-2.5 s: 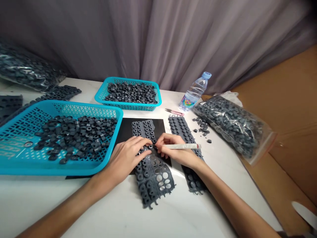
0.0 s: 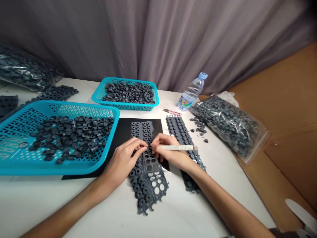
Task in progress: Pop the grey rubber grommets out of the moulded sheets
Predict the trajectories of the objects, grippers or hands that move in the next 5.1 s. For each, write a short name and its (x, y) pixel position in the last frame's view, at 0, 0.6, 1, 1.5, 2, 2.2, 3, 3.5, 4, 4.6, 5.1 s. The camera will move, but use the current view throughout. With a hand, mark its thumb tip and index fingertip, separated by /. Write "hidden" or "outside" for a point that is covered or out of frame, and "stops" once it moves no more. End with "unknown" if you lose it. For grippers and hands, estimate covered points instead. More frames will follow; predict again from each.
white pen-style craft knife: (176, 148) (177, 148) (176, 149) (182, 140) (175, 144) (176, 144) (181, 145) (185, 146) (188, 147) (187, 150) (188, 150)
left hand: (145, 147)/(148, 149) (144, 147)/(148, 148) (143, 146)/(147, 146) (143, 145)/(145, 146) (143, 145)/(145, 147) (143, 146)/(145, 148) (139, 141)/(134, 137) (140, 140)/(131, 134) (146, 145)/(144, 140) (150, 144)/(152, 136) (150, 145)/(152, 140)
right hand: (155, 148)/(154, 147) (152, 148)/(156, 148) (153, 145)/(156, 146) (161, 136)/(163, 142) (152, 144)/(155, 148) (153, 142)/(155, 147) (154, 140)/(156, 144) (158, 140)/(159, 145) (159, 141)/(161, 145) stops

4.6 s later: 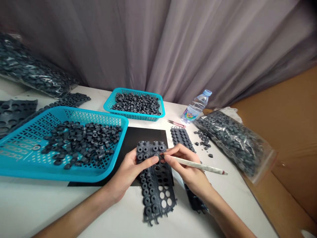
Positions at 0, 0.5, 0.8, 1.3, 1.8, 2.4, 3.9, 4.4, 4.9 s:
white pen-style craft knife: (195, 165) (195, 165) (196, 168) (195, 170) (192, 176) (196, 180) (193, 167) (185, 157) (185, 154)
left hand: (159, 156)/(159, 147) (159, 157)/(159, 151) (159, 158)/(160, 153) (158, 158)/(159, 151) (158, 159)/(158, 151) (157, 164)/(159, 154) (154, 161)/(139, 146) (154, 157)/(158, 154) (156, 154)/(159, 150)
right hand: (166, 156)/(167, 158) (167, 155)/(167, 157) (166, 156)/(166, 158) (166, 157)/(166, 159) (164, 158)/(164, 160) (165, 162)/(165, 163) (165, 155)/(166, 158) (163, 151)/(163, 154) (165, 153)/(164, 153)

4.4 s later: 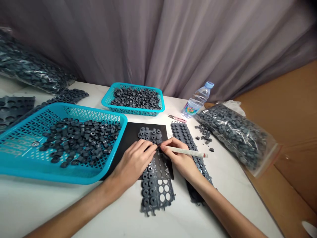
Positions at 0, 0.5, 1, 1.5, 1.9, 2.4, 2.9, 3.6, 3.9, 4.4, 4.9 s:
left hand: (154, 152)/(158, 149) (156, 149)/(159, 145) (155, 149)/(158, 147) (156, 148)/(158, 148) (156, 148)/(158, 149) (156, 149)/(157, 149) (156, 148)/(157, 150) (154, 144)/(156, 149) (154, 144)/(157, 148) (155, 148)/(158, 148) (154, 148)/(158, 148)

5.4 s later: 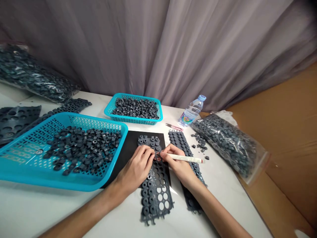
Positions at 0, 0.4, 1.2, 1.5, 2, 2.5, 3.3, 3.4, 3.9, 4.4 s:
left hand: (153, 157)/(157, 157) (153, 157)/(158, 157) (150, 152)/(149, 152) (148, 149)/(144, 156) (153, 147)/(154, 153) (145, 148)/(142, 136) (150, 157)/(157, 154) stops
right hand: (161, 153)/(165, 157) (161, 153)/(165, 157) (161, 154)/(166, 157) (164, 154)/(170, 157) (164, 159)/(169, 160) (161, 156)/(166, 159) (164, 158)/(163, 157) (164, 157)/(162, 155) stops

